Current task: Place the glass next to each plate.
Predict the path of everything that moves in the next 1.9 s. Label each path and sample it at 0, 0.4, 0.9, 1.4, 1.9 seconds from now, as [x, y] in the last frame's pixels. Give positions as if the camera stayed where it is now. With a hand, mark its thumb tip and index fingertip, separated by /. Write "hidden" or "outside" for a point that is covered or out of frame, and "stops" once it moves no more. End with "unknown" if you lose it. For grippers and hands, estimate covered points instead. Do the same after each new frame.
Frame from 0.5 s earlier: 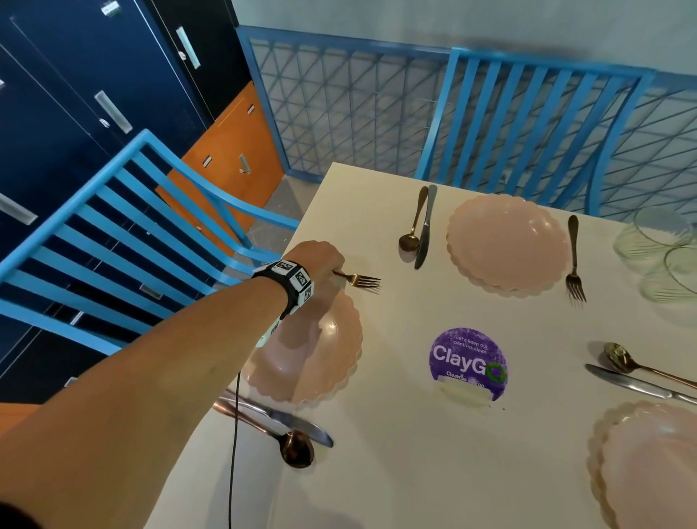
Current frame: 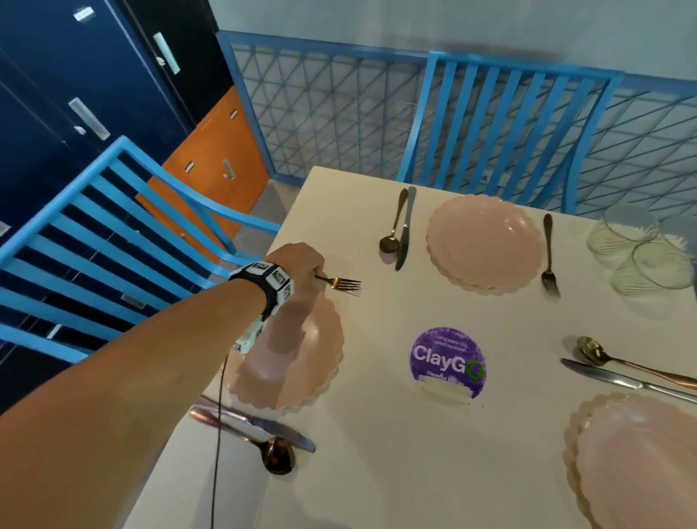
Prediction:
gold metal fork: [326, 279] [291, 279] stops
clear ribbed glass: [622, 230] [622, 230] [622, 230] [625, 226] [573, 233]
clear ribbed glass: [651, 269] [651, 269] [651, 269] [649, 268] [661, 292]
left hand: [315, 279]/[314, 277] [449, 242]/[459, 224] [616, 256]/[587, 209] [638, 259]/[614, 215] [588, 266]/[560, 220]

